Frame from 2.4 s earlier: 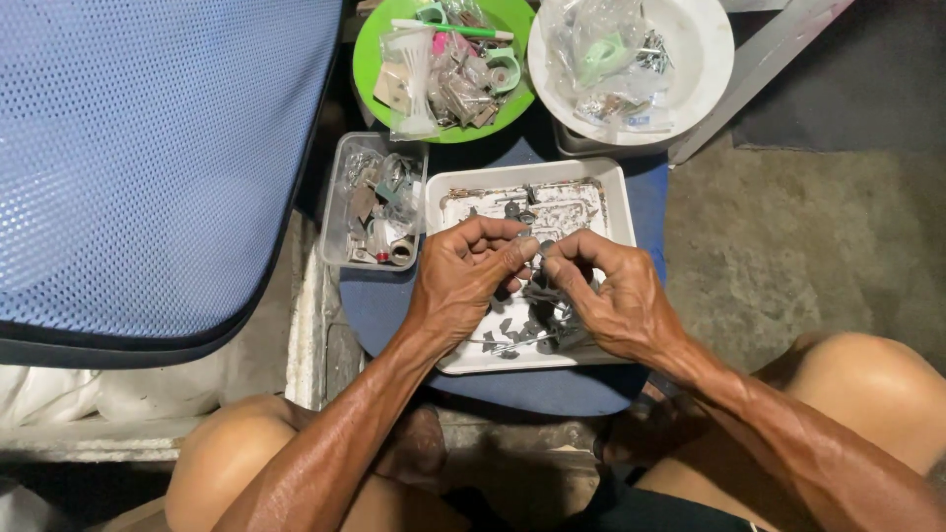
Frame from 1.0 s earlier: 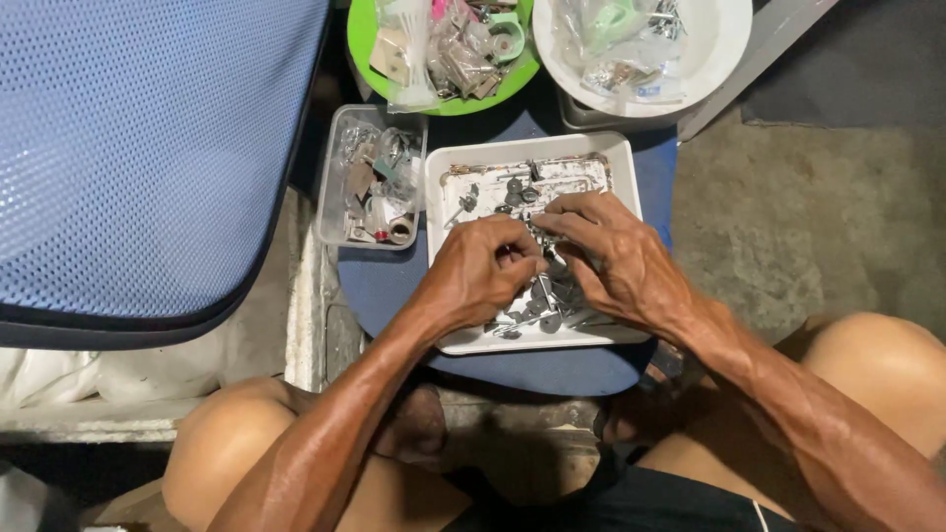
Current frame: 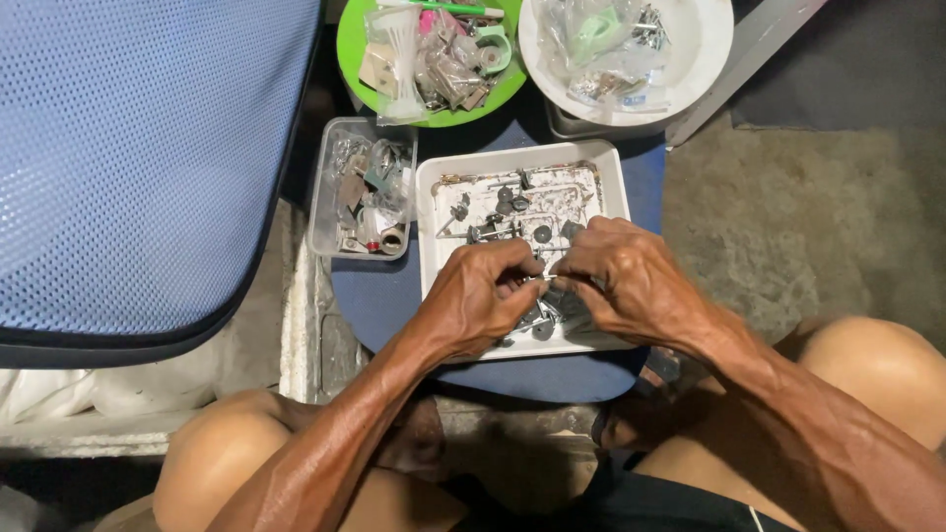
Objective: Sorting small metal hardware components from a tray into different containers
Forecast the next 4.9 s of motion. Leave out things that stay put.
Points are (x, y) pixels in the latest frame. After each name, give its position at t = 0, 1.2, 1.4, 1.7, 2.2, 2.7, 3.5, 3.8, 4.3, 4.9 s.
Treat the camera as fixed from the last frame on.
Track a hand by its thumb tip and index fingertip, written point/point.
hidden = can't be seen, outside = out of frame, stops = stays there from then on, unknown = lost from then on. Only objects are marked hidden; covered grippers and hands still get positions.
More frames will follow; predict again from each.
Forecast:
silver roofing nail: (537, 278) (549, 230) (575, 239) hidden hidden hidden hidden hidden hidden hidden
silver roofing nail: hidden hidden hidden hidden (510, 244) (527, 270) (559, 245) hidden hidden hidden
left hand: (533, 283)/(539, 276) (532, 220)/(523, 220) (499, 218)/(497, 222) (481, 216)/(482, 240) (501, 245)/(504, 239) (517, 275)/(526, 278) (514, 239)/(509, 242) (503, 234)/(509, 224) (525, 238)/(534, 236) (542, 241)/(531, 234)
right hand: (559, 283)/(571, 287) (559, 237)/(568, 236) (592, 249)/(598, 240) (579, 272)/(577, 266) (551, 262)/(538, 245) (546, 269)/(527, 254) (589, 262)/(588, 264) (564, 256)/(570, 250) (558, 231)/(548, 216) (545, 249)/(549, 234)

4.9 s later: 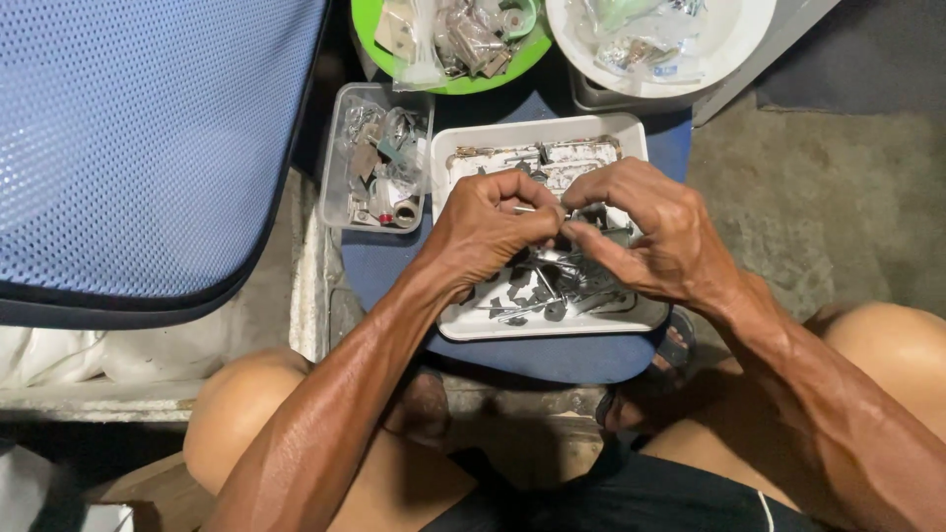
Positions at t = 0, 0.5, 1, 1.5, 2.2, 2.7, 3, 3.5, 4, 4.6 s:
silver roofing nail: hidden hidden (532, 179) (577, 189) (573, 209) (581, 202) hidden hidden hidden hidden
silver roofing nail: hidden hidden hidden hidden hidden hidden hidden (542, 167) (568, 185) (578, 194)
left hand: (562, 219)/(550, 211) (526, 225)/(525, 224) (524, 180)/(523, 190) (545, 204)/(560, 194) (546, 217)/(552, 213) (547, 220)/(540, 211) (527, 181)/(524, 182) (532, 177)/(534, 176) (540, 192)/(549, 188) (571, 199)/(568, 193)
right hand: (566, 226)/(570, 211) (615, 233)/(619, 224) (542, 196)/(532, 170) (603, 182)/(587, 166) (569, 223)/(565, 209) (593, 202)/(599, 198) (564, 216)/(561, 210) (554, 172)/(557, 164) (578, 192)/(583, 168) (585, 196)/(583, 190)

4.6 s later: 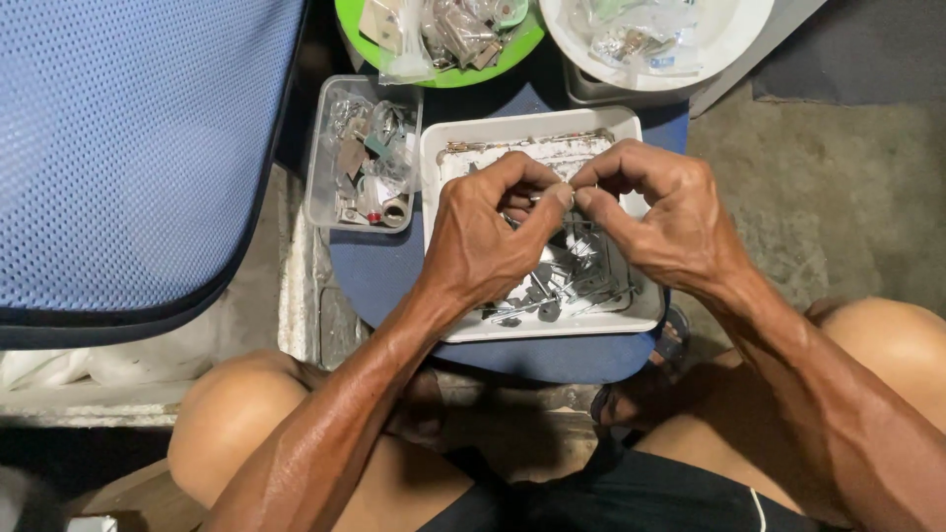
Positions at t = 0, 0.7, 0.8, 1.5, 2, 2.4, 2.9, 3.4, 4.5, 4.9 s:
silver roofing nail: (571, 192) (590, 201) (579, 220) hidden hidden hidden hidden hidden hidden hidden
silver roofing nail: hidden hidden hidden hidden hidden (555, 239) (565, 196) (546, 202) (529, 183) (564, 208)
black rubber washer: hidden hidden hidden hidden hidden hidden (549, 173) (541, 183) (525, 170) (564, 206)
left hand: (563, 198)/(560, 192) (536, 243)/(509, 235) (507, 226)/(515, 223) (516, 209)/(517, 213) (511, 204)/(505, 208) (488, 200)/(502, 191) (529, 186)/(546, 175) (526, 189)/(538, 185) (527, 193)/(529, 191) (550, 231)/(544, 227)
right hand: (578, 194)/(575, 188) (610, 196)/(610, 188) (601, 214)/(598, 215) (547, 245)/(554, 220) (551, 240)/(556, 231) (577, 244)/(584, 229) (565, 213)/(570, 221) (559, 210)/(553, 215) (545, 201)/(543, 201) (566, 204)/(565, 202)

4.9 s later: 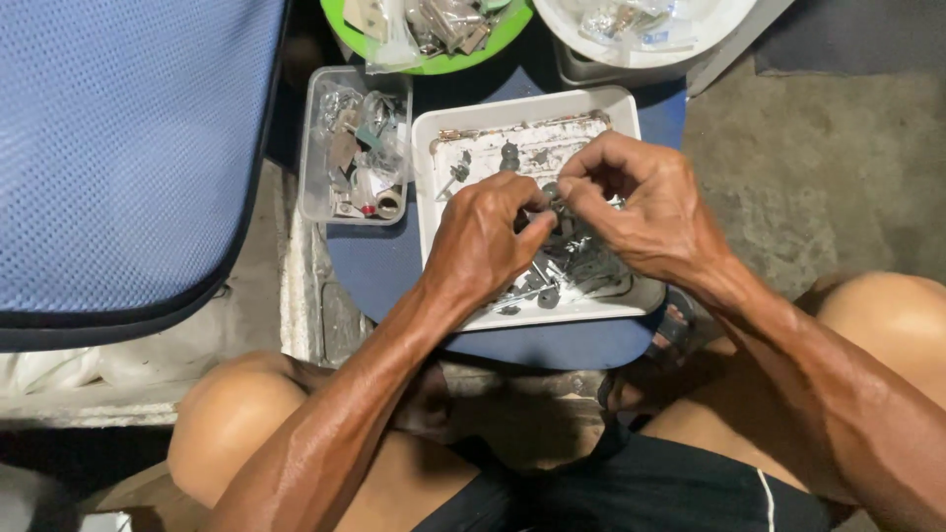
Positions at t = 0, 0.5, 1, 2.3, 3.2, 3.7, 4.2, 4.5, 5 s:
silver roofing nail: hidden hidden hidden (545, 190) (548, 164) stops
silver roofing nail: hidden hidden hidden hidden hidden hidden (550, 209) (529, 194) (535, 207)
black rubber washer: hidden hidden hidden hidden hidden hidden (520, 177) (515, 179) (534, 202)
left hand: (550, 215)/(544, 210) (478, 217)/(489, 203) (481, 200)/(490, 201) (522, 199)/(520, 184) (530, 200)/(537, 183) (495, 218)/(501, 202) (510, 185)/(515, 180) (501, 189)/(511, 175) (523, 200)/(541, 190)
right hand: (565, 185)/(564, 184) (567, 217)/(546, 210) (577, 242)/(576, 220) (571, 196)/(568, 199) (577, 194)/(577, 184) (542, 236)/(542, 224) (557, 219)/(551, 205) (551, 223)/(541, 216) (551, 213)/(540, 167)

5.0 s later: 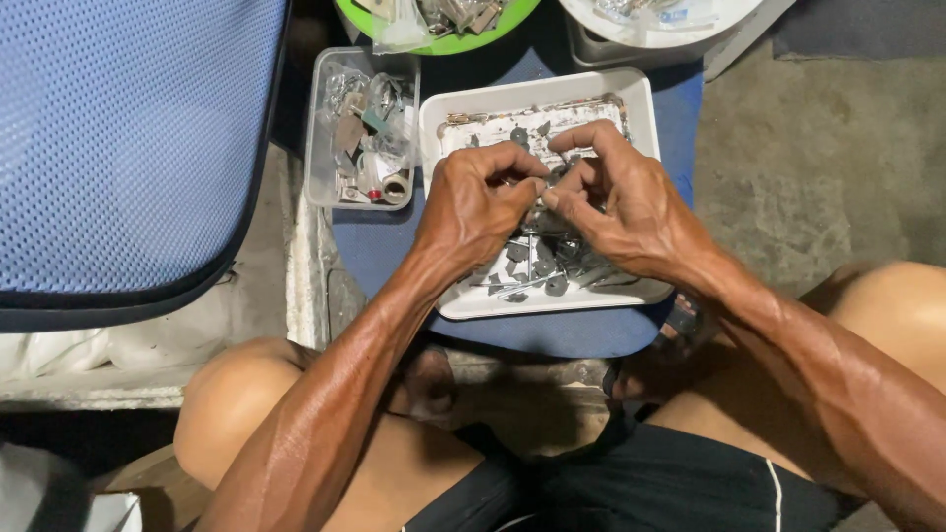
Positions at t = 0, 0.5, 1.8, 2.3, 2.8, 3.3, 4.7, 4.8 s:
silver roofing nail: hidden hidden (551, 196) (562, 162) hidden hidden hidden hidden
left hand: (532, 186)/(550, 175) (516, 201)/(522, 192) (539, 193)/(548, 192) (547, 177)/(568, 164) (488, 204)/(500, 200) (509, 219)/(514, 214) (550, 192)/(567, 187) (535, 180)/(554, 168)
right hand: (560, 199)/(549, 151) (581, 212)/(582, 207) (559, 197)/(564, 201) (563, 193)/(567, 157) (574, 245)/(572, 242) (580, 201)/(590, 198) (576, 190)/(574, 198) (567, 190)/(570, 187)

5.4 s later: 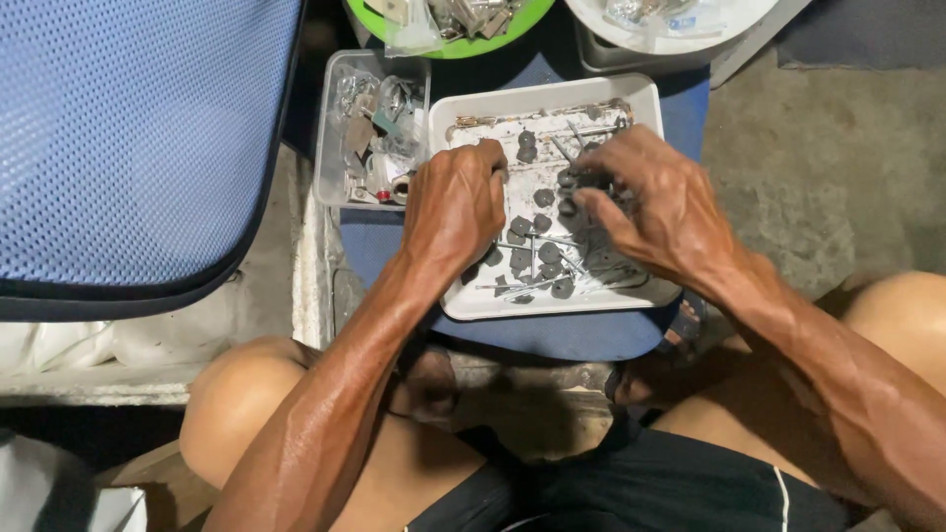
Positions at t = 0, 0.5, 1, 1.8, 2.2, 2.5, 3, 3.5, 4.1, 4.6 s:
silver roofing nail: hidden hidden (573, 191) (578, 197) (591, 194) (591, 194) (588, 169) (589, 161) (596, 150) hidden
black rubber washer: hidden hidden hidden hidden hidden hidden (552, 138) (573, 148) (593, 146) hidden
left hand: (494, 186)/(501, 184) (485, 182)/(490, 180) (507, 185)/(502, 186) (535, 195)/(538, 195) (520, 146)/(523, 137) (526, 141)/(530, 135) (539, 140)/(543, 146) (567, 153)/(572, 147) (578, 150)/(595, 142) (552, 182)/(565, 180)
right hand: (582, 185)/(581, 169) (583, 255)/(588, 230) (600, 208)/(607, 205) (605, 207)/(613, 203) (617, 204)/(625, 203) (621, 207)/(625, 206) (614, 190)/(621, 189) (613, 178)/(612, 182) (607, 168)/(606, 126) (609, 165)/(624, 136)

